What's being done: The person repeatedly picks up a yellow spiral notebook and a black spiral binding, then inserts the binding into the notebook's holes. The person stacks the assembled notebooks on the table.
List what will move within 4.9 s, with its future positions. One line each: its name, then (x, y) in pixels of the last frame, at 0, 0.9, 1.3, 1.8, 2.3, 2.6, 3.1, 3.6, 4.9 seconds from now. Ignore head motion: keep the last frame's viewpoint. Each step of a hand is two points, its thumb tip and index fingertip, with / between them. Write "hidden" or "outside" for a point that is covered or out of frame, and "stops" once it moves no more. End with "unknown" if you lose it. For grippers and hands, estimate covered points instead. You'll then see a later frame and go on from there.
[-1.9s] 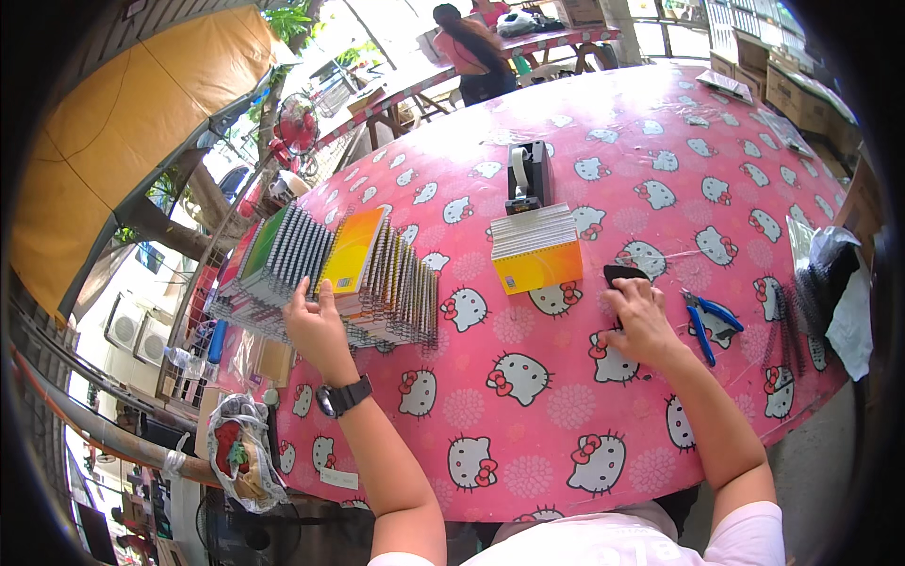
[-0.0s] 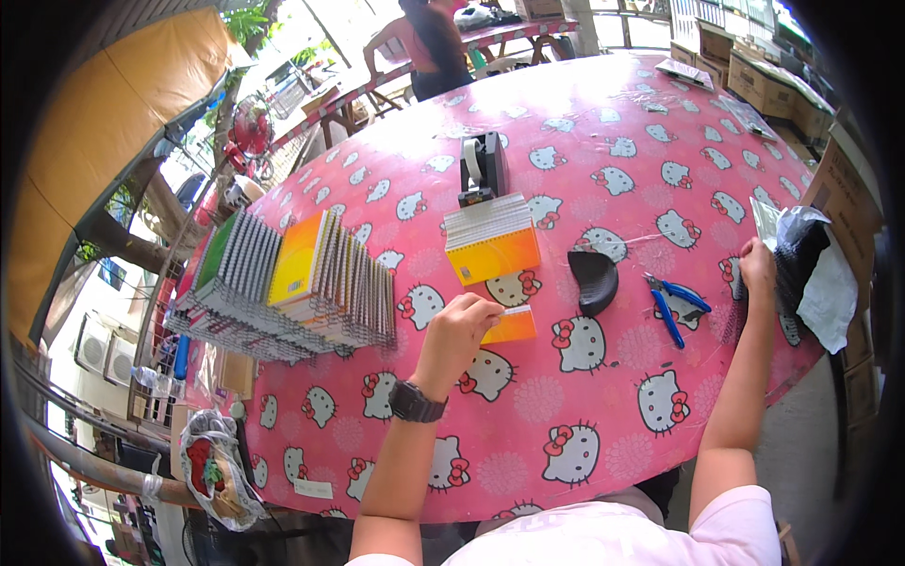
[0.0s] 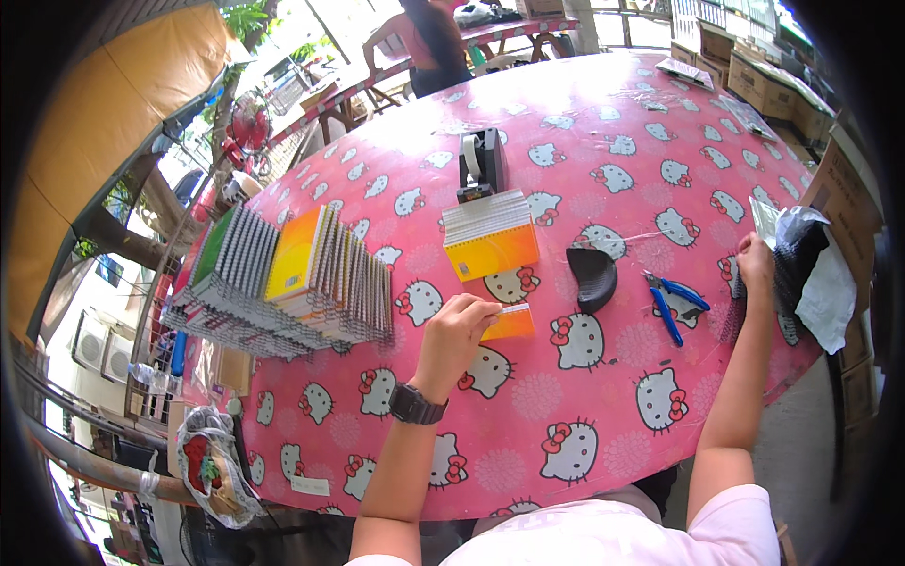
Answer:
yellow-orange notebook: (499, 324) (522, 340) (525, 340) (503, 349) (505, 348) (506, 344) (518, 348) (512, 345) (544, 347)
black spiral binding coil: hidden hidden (582, 327) (582, 351) (589, 361) (590, 353) (589, 359) (572, 358) (543, 322)
curved black rubber pad: (593, 277) (593, 277) (593, 277) (593, 277) (592, 279) (581, 289) (560, 318) (555, 316) (548, 310)
left hand: (492, 316)/(496, 307) (515, 338)/(524, 327) (522, 341)/(524, 329) (549, 351)/(543, 331) (556, 351)/(544, 334) (555, 354)/(543, 340) (529, 353)/(511, 344) (520, 338)/(477, 281) (525, 329)/(514, 317)
right hand: (744, 248)/(744, 245) (566, 322)/(556, 318) (564, 331)/(549, 314) (559, 333)/(543, 308) (589, 319)/(586, 258) (585, 327)/(580, 267) (573, 326)/(560, 319) (561, 320)/(553, 309) (548, 331)/(548, 294)

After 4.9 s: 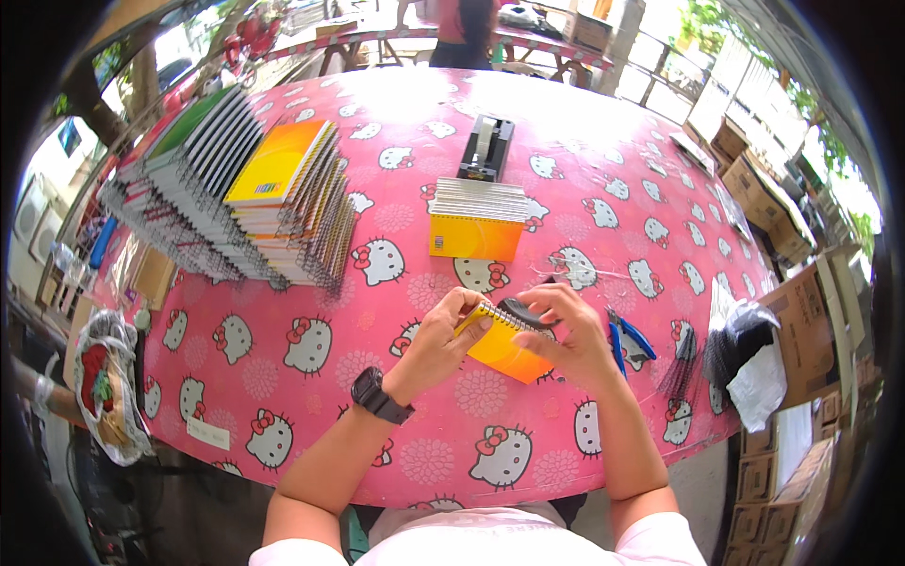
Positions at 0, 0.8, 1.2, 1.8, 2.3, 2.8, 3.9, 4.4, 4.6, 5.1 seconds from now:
yellow-orange notebook: (505, 347) (527, 373) (526, 372) (265, 126) (293, 161) (280, 156) stops
yellow-orange notebook: (475, 238) (475, 238) (475, 238) (475, 238) (475, 238) (475, 238) (479, 284) (479, 330) (479, 332) (466, 328)
black spiral binding coil: (513, 321) (529, 342) (444, 251) (301, 108) (315, 162) (308, 156) stops
curved black rubber pad: (525, 311) (568, 302) (568, 302) (544, 311) (531, 313) (561, 295) stops
left hand: (491, 323)/(482, 308) (496, 341)/(497, 327) (498, 336)/(495, 325) (291, 47)/(301, 53) (328, 158)/(330, 121) (490, 208)/(495, 179) (489, 277)/(491, 268) (493, 323)/(500, 315) (494, 325)/(499, 317) (504, 334)/(506, 319)
right hand: (519, 333)/(528, 296) (510, 351)/(522, 330) (513, 342)/(516, 329) (543, 302)/(545, 286) (519, 335)/(531, 300) (584, 293)/(590, 284) (655, 288)/(649, 270) (532, 327)/(525, 308) (528, 333)/(528, 315) (527, 334)/(525, 303)

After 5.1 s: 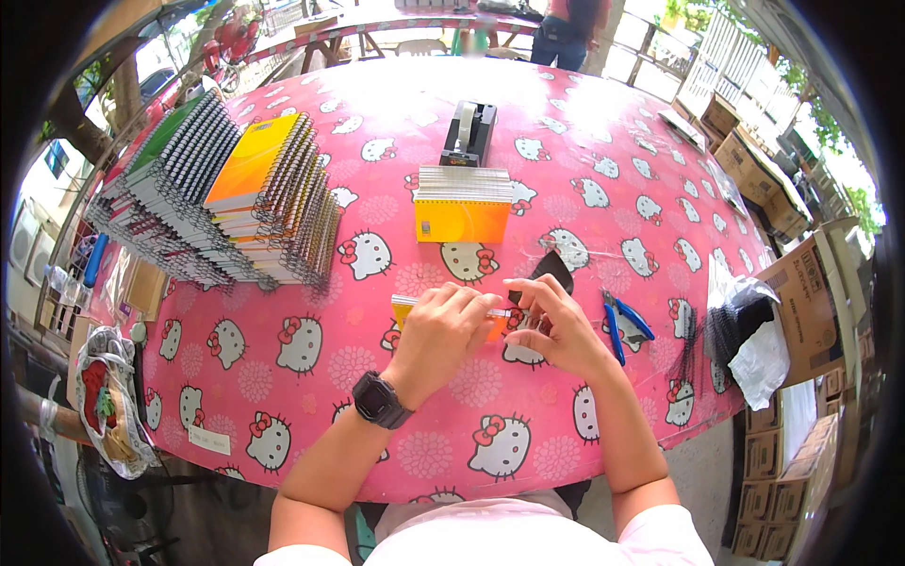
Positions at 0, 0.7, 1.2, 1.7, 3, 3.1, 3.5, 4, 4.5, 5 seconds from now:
yellow-orange notebook: (452, 317) (434, 331) (440, 321) (460, 326) (490, 334) (494, 340) (502, 344) (507, 339) (508, 337) (520, 351)
black spiral binding coil: (527, 324) (535, 352) (527, 340) (534, 346) (537, 340) (536, 344) (524, 341) (516, 320) stops
curved black rubber pad: (550, 273) (536, 286) (527, 306) (517, 310) (520, 303) (525, 305) (512, 305) (544, 289) stops
left hand: (491, 321)/(492, 305) (508, 349)/(500, 332) (486, 327)/(482, 313) (488, 339)/(471, 323) (472, 317)/(460, 299) (478, 322)/(468, 303) (481, 329)/(476, 310) (483, 312)/(477, 301) (494, 309)/(492, 296) (510, 320)/(506, 309)
right hand: (515, 319)/(511, 288) (527, 317)/(542, 267) (557, 313)/(521, 309) (535, 320)/(516, 310) (532, 312)/(515, 298) (552, 311)/(520, 303) (523, 316)/(513, 303) (515, 317)/(532, 268) (514, 317)/(520, 296) (525, 319)/(532, 311)

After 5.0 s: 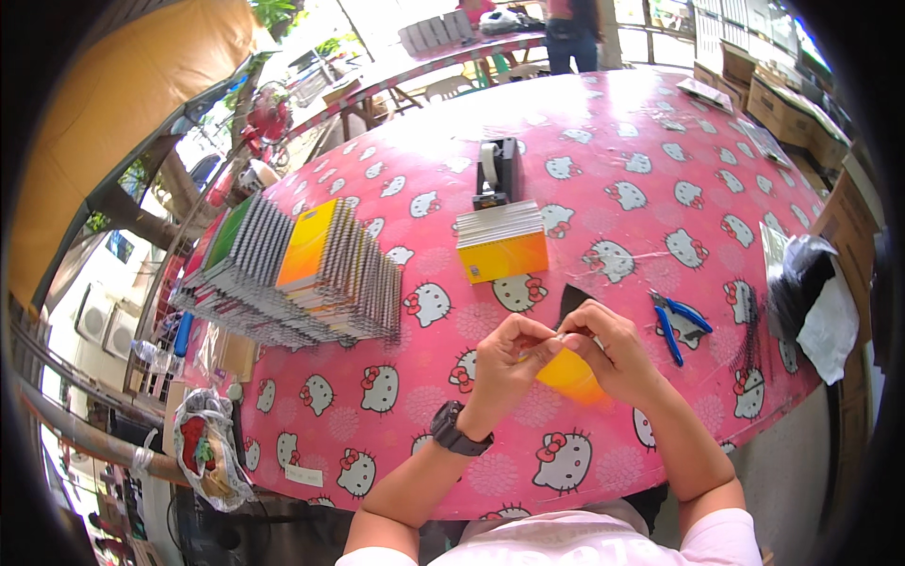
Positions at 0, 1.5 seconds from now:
yellow-orange notebook: (566, 371) (297, 243)
black spiral binding coil: (570, 340) (320, 241)
left hand: (554, 343)/(548, 334) (509, 244)/(510, 230)
right hand: (560, 341)/(568, 332) (583, 310)/(583, 303)

